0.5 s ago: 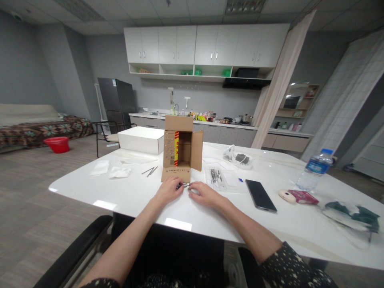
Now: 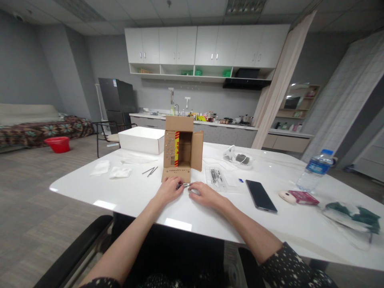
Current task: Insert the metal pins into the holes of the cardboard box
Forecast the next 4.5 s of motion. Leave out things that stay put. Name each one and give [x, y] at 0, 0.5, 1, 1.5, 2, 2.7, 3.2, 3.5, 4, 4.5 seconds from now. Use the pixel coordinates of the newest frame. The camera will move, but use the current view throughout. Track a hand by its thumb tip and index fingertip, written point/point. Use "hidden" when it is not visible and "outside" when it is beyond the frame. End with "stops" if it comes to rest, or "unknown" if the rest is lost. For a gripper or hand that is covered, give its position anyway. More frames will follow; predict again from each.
left hand: [183, 186]/[182, 186] [177, 177]/[178, 172] [176, 179]/[178, 168] [178, 181]/[179, 175] [180, 182]/[179, 183] [179, 183]/[179, 184] stops

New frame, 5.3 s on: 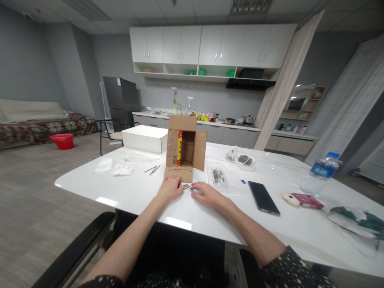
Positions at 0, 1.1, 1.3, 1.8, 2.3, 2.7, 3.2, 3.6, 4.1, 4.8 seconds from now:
thin metal pin: [184, 185] [184, 184] [184, 184] [181, 182] [178, 176] [178, 177] [178, 177] [178, 177] [176, 177] [169, 168]
left hand: [181, 185]/[180, 186] [181, 185]/[180, 186] [181, 185]/[180, 186] [180, 183]/[180, 183] [179, 178]/[181, 177] [179, 178]/[182, 178] [178, 178]/[182, 177] [178, 179]/[181, 179] [176, 178]/[178, 178] [171, 169]/[170, 169]
right hand: [194, 194]/[189, 191] [194, 194]/[189, 191] [194, 194]/[189, 191] [194, 194]/[189, 191] [193, 194]/[190, 192] [194, 190]/[191, 189] [195, 185]/[193, 186] stops

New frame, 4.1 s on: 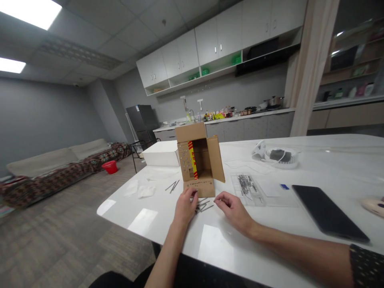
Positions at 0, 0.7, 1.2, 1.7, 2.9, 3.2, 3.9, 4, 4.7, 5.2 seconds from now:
thin metal pin: [196, 192] [187, 183] [186, 180] [187, 180] hidden hidden hidden hidden hidden hidden
thin metal pin: hidden hidden hidden hidden hidden [194, 201] [193, 198] [193, 197] [187, 187] [186, 185]
left hand: [196, 194]/[198, 192] [188, 184]/[189, 184] [188, 181]/[187, 180] [188, 182]/[187, 177] [193, 194]/[189, 198] [190, 198]/[192, 199] [191, 200]/[192, 200] [191, 199]/[192, 200] [187, 191]/[188, 189] [185, 188]/[187, 185]

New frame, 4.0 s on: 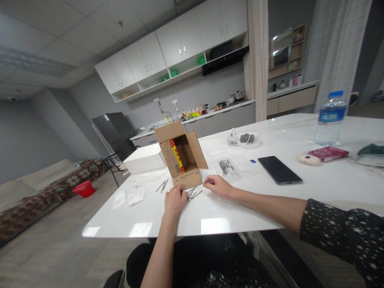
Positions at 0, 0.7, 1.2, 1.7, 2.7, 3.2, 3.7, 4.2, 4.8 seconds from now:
thin metal pin: [184, 190] [177, 182] [175, 181] [178, 179] hidden hidden hidden hidden hidden
thin metal pin: hidden hidden hidden hidden hidden [186, 191] [186, 191] [182, 187] [178, 181]
left hand: [182, 193]/[183, 193] [177, 186]/[178, 184] [174, 183]/[176, 181] [178, 182]/[180, 179] [187, 191]/[187, 192] [186, 192]/[187, 193] [186, 191]/[186, 193] [183, 189]/[183, 189] [179, 183]/[179, 182]

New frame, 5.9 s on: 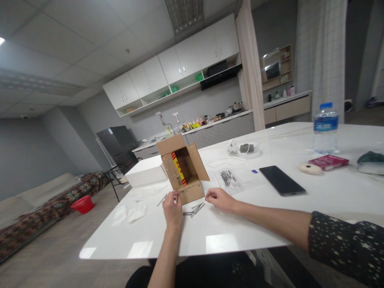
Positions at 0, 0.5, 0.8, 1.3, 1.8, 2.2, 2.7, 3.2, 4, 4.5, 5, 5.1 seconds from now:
left hand: [178, 196]/[179, 195] [184, 198]/[184, 194] [187, 200]/[189, 195] [191, 200]/[191, 204] [191, 203]/[192, 206] [189, 207]/[192, 207] [190, 207]/[191, 208] [189, 205]/[191, 207] [189, 205]/[190, 207] [188, 204]/[190, 203] [189, 207]/[191, 208] [189, 207]/[191, 207]

